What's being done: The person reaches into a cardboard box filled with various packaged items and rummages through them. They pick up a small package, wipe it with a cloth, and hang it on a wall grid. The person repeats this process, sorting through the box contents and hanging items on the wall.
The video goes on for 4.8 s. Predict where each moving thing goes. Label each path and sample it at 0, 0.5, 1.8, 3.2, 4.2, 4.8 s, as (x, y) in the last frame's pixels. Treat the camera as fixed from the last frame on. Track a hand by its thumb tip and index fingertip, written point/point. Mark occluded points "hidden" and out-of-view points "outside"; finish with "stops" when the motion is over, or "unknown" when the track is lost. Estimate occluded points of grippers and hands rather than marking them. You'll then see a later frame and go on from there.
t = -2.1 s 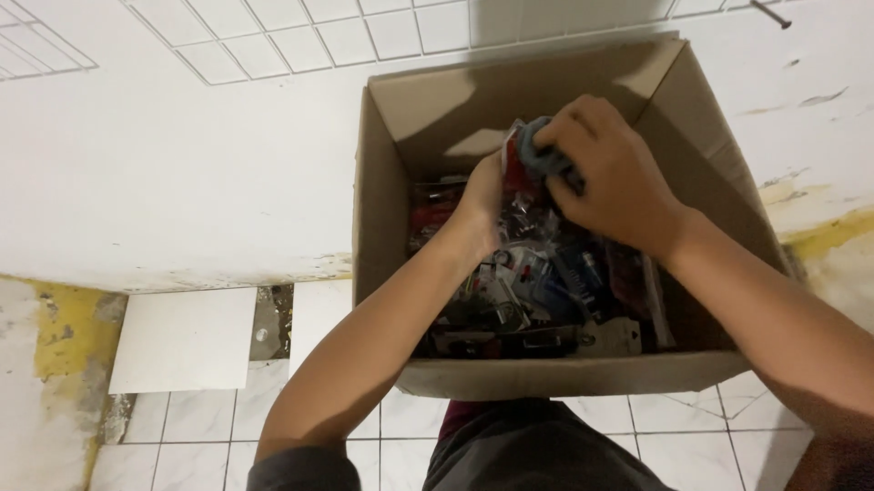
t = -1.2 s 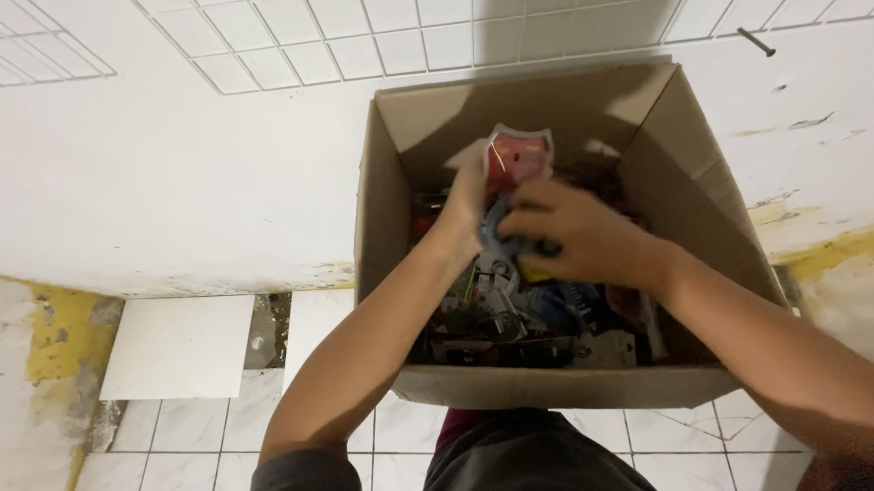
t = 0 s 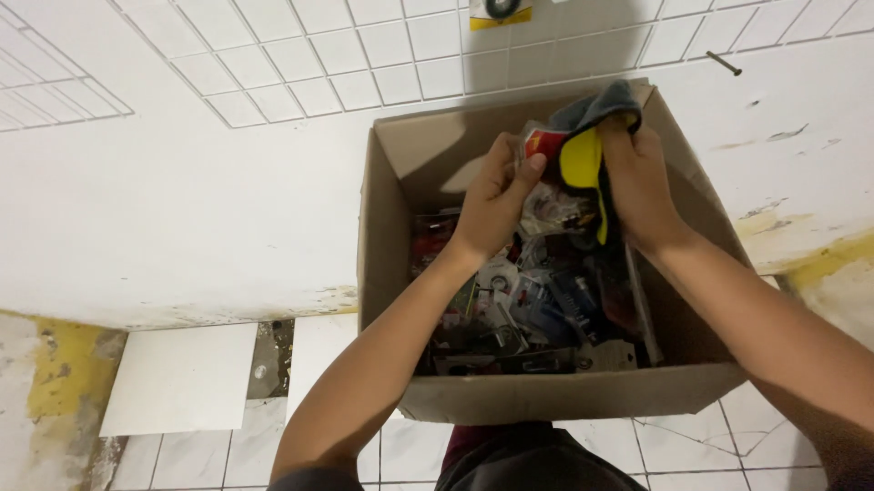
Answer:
grey and yellow cloth: (594, 139) (646, 102) (585, 150) (593, 143) (586, 163) (619, 137)
red blister pack of metal rollers: (546, 175) (538, 161) (545, 200) (518, 179) (506, 138) (524, 149)
left hand: (539, 162)/(545, 154) (507, 148)/(516, 149) (524, 183)/(538, 131) (489, 142)/(510, 137) (460, 132)/(475, 116) (492, 134)/(502, 117)
right hand: (609, 122)/(581, 138) (656, 90)/(667, 58) (557, 134)/(575, 130) (577, 139)/(595, 108) (562, 151)/(602, 136) (598, 149)/(629, 105)

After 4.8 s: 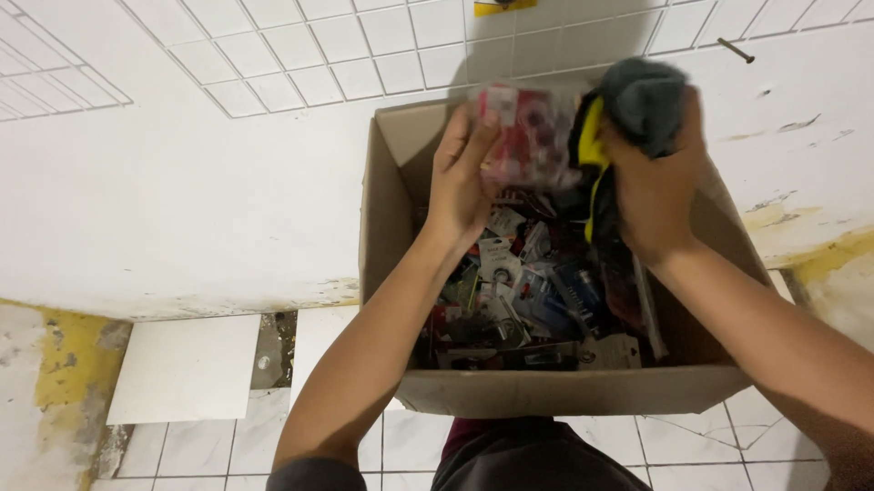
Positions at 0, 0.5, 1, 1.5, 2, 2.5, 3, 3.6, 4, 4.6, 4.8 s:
grey and yellow cloth: (625, 123) (618, 127) (612, 132) (597, 134) (628, 116) (558, 166) (571, 165) (551, 231) (554, 299) stops
red blister pack of metal rollers: (526, 136) (528, 135) (518, 122) (525, 110) (518, 119) (546, 133) (522, 156) (495, 139) (535, 138) outside outside
left hand: (492, 121)/(502, 103) (497, 122)/(507, 97) (465, 130)/(479, 131) (491, 122)/(464, 120) (484, 107)/(495, 91) (538, 135)/(509, 113) (514, 139)/(512, 147) (498, 146)/(477, 108) (541, 133)/(491, 103) outside unknown
right hand: (603, 136)/(636, 89) (597, 132)/(622, 96) (591, 143)/(630, 93) (546, 145)/(605, 111) (598, 106)/(646, 79) (531, 192)/(529, 136) (579, 156)/(571, 95) (541, 217)/(548, 177) (588, 160)/(571, 143) outside outside

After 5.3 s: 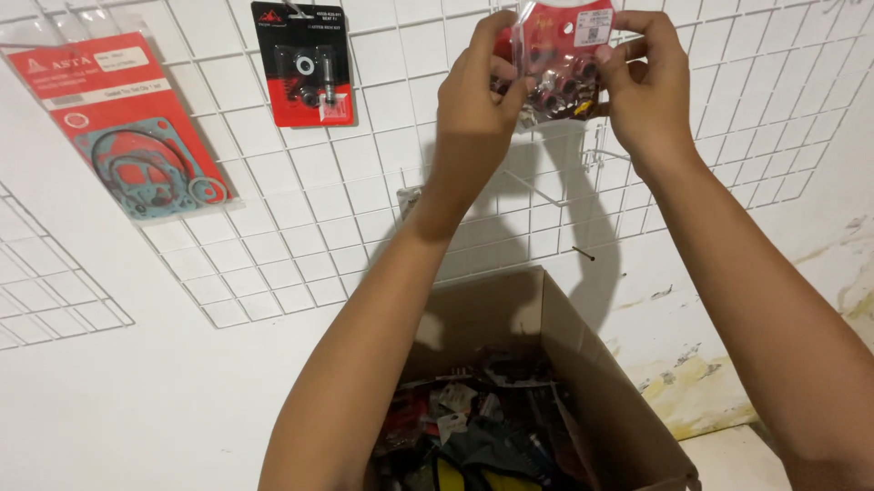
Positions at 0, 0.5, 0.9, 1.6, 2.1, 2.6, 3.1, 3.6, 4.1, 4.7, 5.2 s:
grey and yellow cloth: (485, 460) (485, 460) (485, 460) (485, 460) (485, 460) (485, 460) (477, 478) (495, 446) (470, 386) (452, 330) (441, 323)
red blister pack of metal rollers: (563, 60) (541, 66) (522, 63) (517, 64) (482, 142) hidden hidden hidden hidden hidden hidden
red blister pack of pink rollers: hidden hidden hidden hidden hidden hidden hidden (429, 445) (441, 432) (432, 348) (412, 340)
left hand: (523, 83)/(511, 13) (506, 82)/(498, 20) (485, 86)/(484, 30) (493, 88)/(473, 31) (435, 159)/(432, 143) (413, 408)/(417, 390) (424, 416)/(420, 418) (423, 438)/(416, 422) (429, 432)/(442, 398) (428, 303)/(424, 306) (370, 316)/(408, 308)
right hand: (601, 51)/(610, 22) (584, 54)/(588, 28) (565, 54)/(565, 29) (564, 58)/(575, 23) (567, 113)/(564, 119) (447, 435)/(443, 419) (511, 487)/(474, 470) (525, 443)/(487, 426) (497, 401)/(477, 352) (444, 313)/(449, 297) (456, 321)/(455, 305)

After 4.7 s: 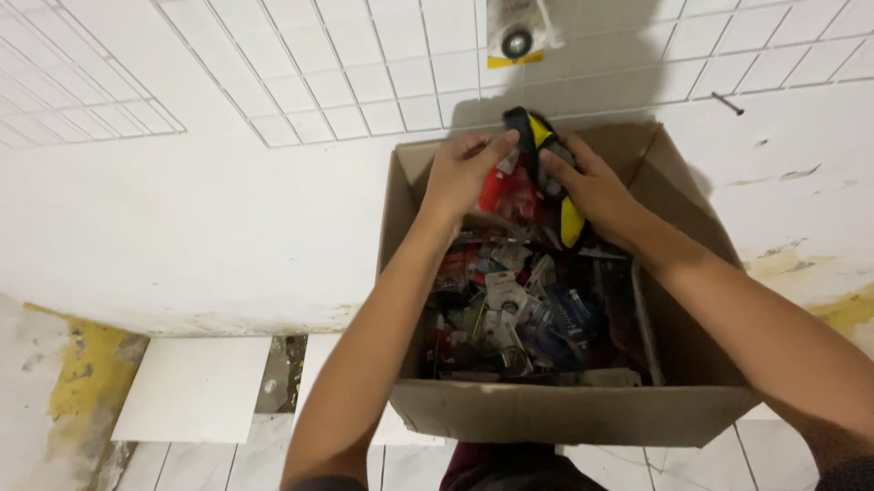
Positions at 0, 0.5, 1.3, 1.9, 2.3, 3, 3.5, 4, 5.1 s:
grey and yellow cloth: (549, 170) (539, 158) (496, 192) (531, 158) (516, 171) (510, 177) (533, 170) (563, 141) (518, 175)
red blister pack of pink rollers: (511, 191) (492, 177) (483, 197) (505, 220) (501, 231) (498, 220) (496, 212) (507, 199) (484, 183)
left hand: (519, 136)/(509, 141) (448, 140)/(493, 138) (460, 150)/(530, 163) (479, 161)/(517, 189) (479, 172)/(533, 184) (486, 166)/(536, 176) (481, 150)/(516, 159) (468, 141)/(525, 150) (451, 136)/(478, 148)
right hand: (536, 152)/(541, 135) (548, 164)/(550, 145) (508, 238)/(485, 198) (545, 203)/(534, 188) (534, 223)/(508, 192) (523, 216)/(492, 186) (547, 197)/(521, 176) (568, 172)/(548, 154) (542, 194)/(523, 166)

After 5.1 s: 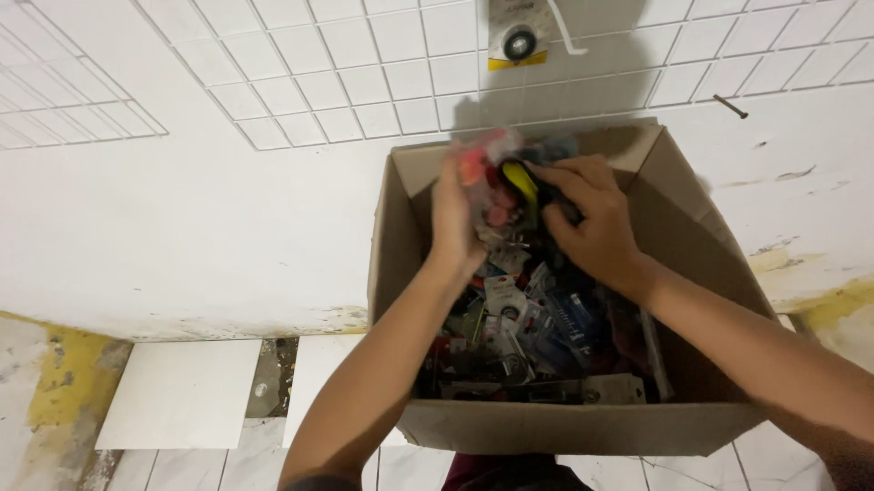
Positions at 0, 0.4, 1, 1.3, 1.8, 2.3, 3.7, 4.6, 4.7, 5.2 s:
grey and yellow cloth: (535, 180) (535, 182) (543, 202) (519, 199) (548, 189) (535, 208) (534, 241) (520, 218) (529, 199) (539, 233)
red blister pack of pink rollers: (492, 184) (494, 194) (490, 189) (490, 199) (518, 221) hidden (518, 190) (477, 182) (474, 179) (496, 184)
left hand: (459, 136)/(484, 147) (457, 144)/(492, 150) (446, 161)/(506, 159) (460, 153)/(539, 167) (490, 174)/(544, 184) (500, 174)/(547, 179) (497, 161)/(539, 184) (423, 139)/(496, 140) (420, 141)/(491, 138) (435, 130)/(528, 137)
right hand: (553, 197)/(534, 168) (551, 196)/(532, 175) (559, 214)/(537, 209) (529, 215)/(531, 197) (550, 178)/(537, 163) (542, 209)/(530, 181) (524, 266)/(519, 244) (521, 255)/(519, 236) (525, 226)/(521, 209) (507, 281)/(503, 273)

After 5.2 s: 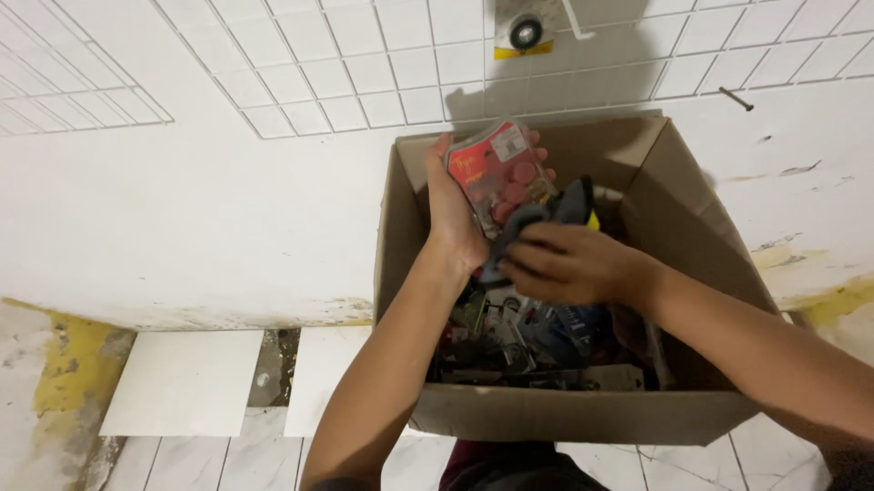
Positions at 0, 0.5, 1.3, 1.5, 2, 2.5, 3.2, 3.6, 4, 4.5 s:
grey and yellow cloth: (544, 225) (552, 226) (545, 219) (551, 208) (554, 212) (562, 210) (586, 177) (578, 168) (583, 176) (585, 177)
red blister pack of pink rollers: (500, 175) (504, 173) (504, 172) (509, 181) (510, 190) (512, 191) (535, 196) (535, 194) (543, 208) (545, 208)
left hand: (437, 119)/(533, 125) (451, 116)/(525, 125) (486, 127)/(500, 154) (513, 134)/(510, 161) (515, 131)/(510, 159) (527, 157)/(528, 171) (569, 191)/(560, 177) (549, 194)/(557, 155) (554, 203)/(569, 157) (552, 204)/(564, 162)
right hand: (511, 273)/(506, 266) (513, 280)/(512, 267) (536, 241)/(542, 225) (548, 232)/(555, 217) (557, 223)/(563, 208) (572, 196)/(568, 191) (589, 170)/(578, 168) (579, 172)/(566, 156) (584, 173)/(570, 161) (582, 165)/(576, 155)

